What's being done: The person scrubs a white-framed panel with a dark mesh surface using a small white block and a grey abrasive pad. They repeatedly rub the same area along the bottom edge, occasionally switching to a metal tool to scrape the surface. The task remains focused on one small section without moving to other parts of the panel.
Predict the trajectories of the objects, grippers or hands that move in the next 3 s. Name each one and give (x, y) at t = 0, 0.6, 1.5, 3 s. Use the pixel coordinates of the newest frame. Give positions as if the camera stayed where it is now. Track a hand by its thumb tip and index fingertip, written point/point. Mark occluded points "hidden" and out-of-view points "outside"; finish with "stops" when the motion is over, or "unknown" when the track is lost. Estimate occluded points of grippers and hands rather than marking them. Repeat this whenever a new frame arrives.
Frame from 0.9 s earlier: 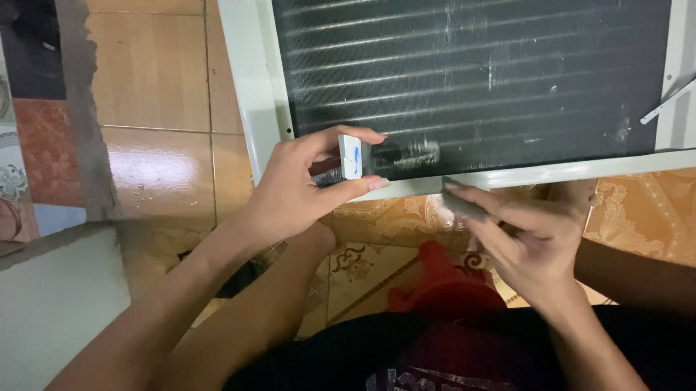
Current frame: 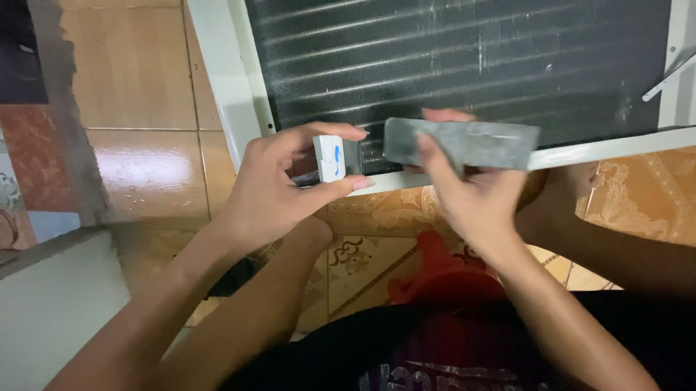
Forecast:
grey abrasive pad: (461, 144) (419, 140) (418, 141) (413, 169)
right hand: (423, 148)/(430, 120) (381, 138)/(394, 109) (384, 135)/(393, 112) (385, 157)/(383, 148)

